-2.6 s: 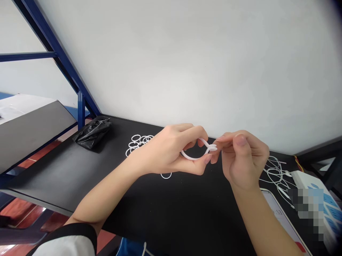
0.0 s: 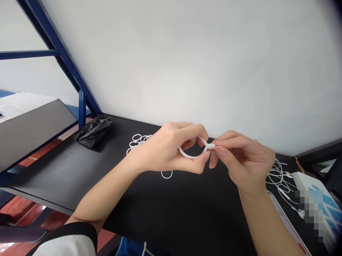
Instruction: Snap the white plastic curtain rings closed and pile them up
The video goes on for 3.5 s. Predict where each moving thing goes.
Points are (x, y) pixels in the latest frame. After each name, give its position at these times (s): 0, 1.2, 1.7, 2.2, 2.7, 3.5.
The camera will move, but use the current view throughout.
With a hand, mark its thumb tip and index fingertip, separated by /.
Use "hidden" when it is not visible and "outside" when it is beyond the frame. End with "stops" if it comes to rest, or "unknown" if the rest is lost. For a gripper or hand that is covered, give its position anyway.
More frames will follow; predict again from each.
white plastic curtain ring: (192, 147) (196, 146) (193, 142) (170, 124) (149, 140) hidden
left hand: (206, 157)/(202, 150) (208, 158)/(209, 148) (206, 154)/(204, 144) (186, 123)/(181, 122) (158, 142)/(154, 139) (155, 143)/(154, 139)
right hand: (213, 149)/(214, 148) (225, 148)/(220, 143) (231, 144)/(223, 142) (254, 150)/(243, 156) (231, 149)/(221, 156) (172, 167)/(170, 155)

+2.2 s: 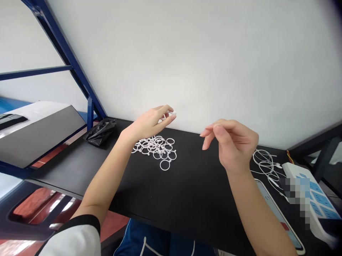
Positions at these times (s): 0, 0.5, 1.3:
white plastic curtain ring: (164, 118) (150, 137) hidden
left hand: (175, 116)/(173, 117) (157, 138)/(154, 136) (155, 139)/(153, 136)
right hand: (214, 126)/(207, 131) (202, 129)/(197, 135) (169, 158)/(168, 149)

